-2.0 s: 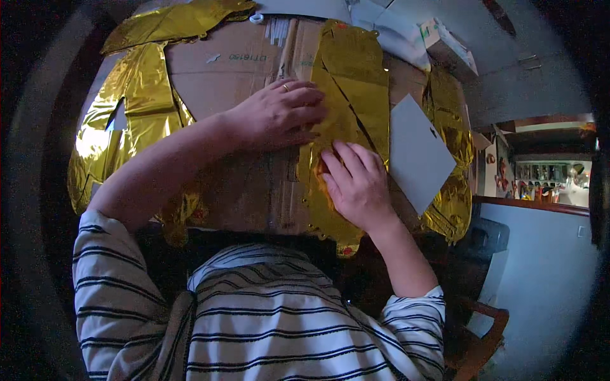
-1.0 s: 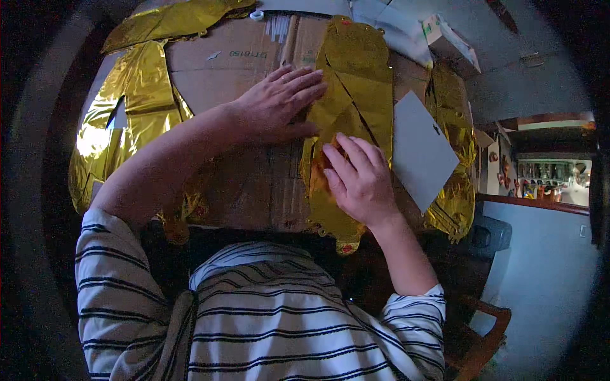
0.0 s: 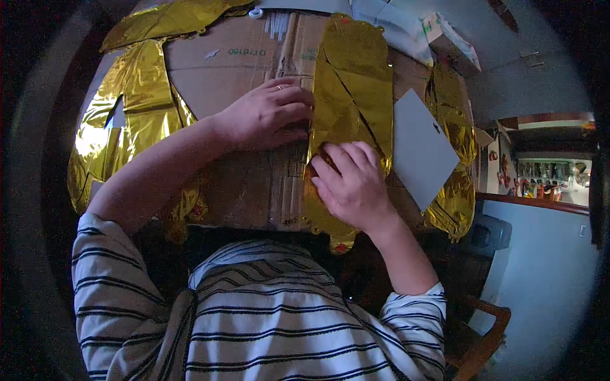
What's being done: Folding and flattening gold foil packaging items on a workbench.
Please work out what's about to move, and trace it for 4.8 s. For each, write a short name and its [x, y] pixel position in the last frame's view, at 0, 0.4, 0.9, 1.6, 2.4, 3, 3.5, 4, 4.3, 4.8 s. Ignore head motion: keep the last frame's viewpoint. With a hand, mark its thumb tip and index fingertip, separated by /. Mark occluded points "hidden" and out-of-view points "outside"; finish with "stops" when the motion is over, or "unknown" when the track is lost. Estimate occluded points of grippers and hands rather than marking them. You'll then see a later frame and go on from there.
left hand: [300, 132]/[310, 114] [301, 138]/[314, 122] [302, 136]/[318, 122] [300, 128]/[316, 114] [319, 101]/[322, 73] [313, 80]/[316, 58] [314, 74]/[315, 56] [322, 121]/[329, 98] [317, 82]/[319, 65] [317, 75]/[322, 61]
right hand: [318, 181]/[316, 159] [320, 181]/[318, 159] [325, 174]/[323, 152] [313, 183]/[311, 160] [312, 184]/[310, 161] [311, 188]/[309, 166] [312, 194]/[309, 172] stops

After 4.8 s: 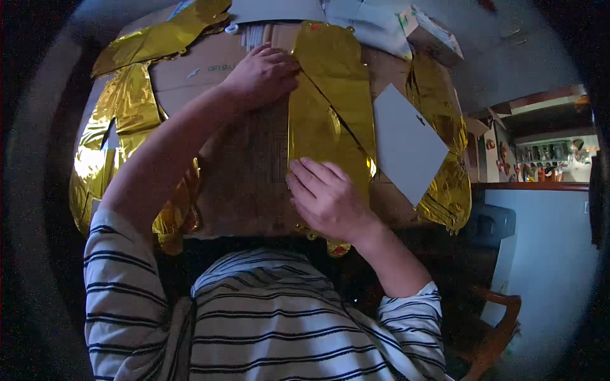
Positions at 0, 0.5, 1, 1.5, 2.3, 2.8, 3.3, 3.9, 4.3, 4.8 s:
folded gold foil balloon: [331, 124] [330, 124] [332, 129] [331, 131] [330, 130] [330, 129] [328, 136] [327, 138] [326, 139] [327, 131]
left hand: [293, 81]/[296, 67] [299, 100]/[300, 90] [304, 127]/[304, 117] [302, 146]/[311, 116] [301, 147]/[312, 116] [304, 139]/[312, 114] [359, 114]/[364, 105] [358, 117]/[363, 104] [356, 115]/[365, 102] [367, 101]/[367, 90]
right hand: [298, 198]/[293, 177] [297, 200]/[292, 179] [366, 154]/[375, 142] [365, 150]/[368, 146] [359, 161]/[358, 150] [358, 162]/[357, 149] [359, 162]/[358, 151] [368, 151]/[369, 135] [371, 176]/[368, 160] [371, 180]/[368, 165]

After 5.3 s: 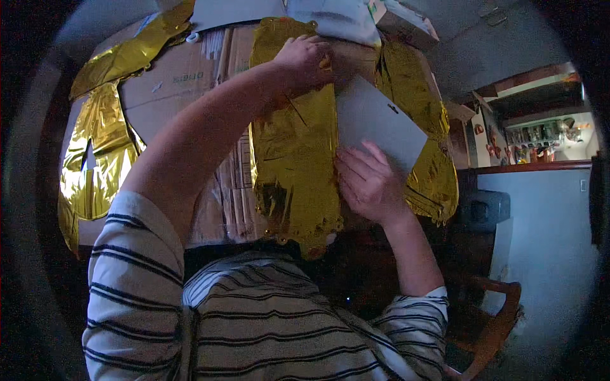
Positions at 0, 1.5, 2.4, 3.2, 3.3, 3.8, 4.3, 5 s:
folded gold foil balloon: [295, 129] [295, 151] [294, 158] [295, 163] [295, 163] [294, 167] [293, 170] [306, 140]
left hand: [334, 78]/[329, 58] [256, 181]/[254, 163] [247, 230]/[253, 186] [236, 240]/[250, 202] [236, 235]/[252, 203] [242, 226]/[253, 205] [239, 217]/[249, 203] [260, 169]/[261, 137]
right hand: [345, 177]/[338, 162] [351, 208]/[339, 189] [340, 227]/[336, 202] [331, 230]/[325, 212] [330, 232]/[325, 213] [331, 228]/[325, 215] [329, 230]/[325, 220] [338, 172]/[350, 182]

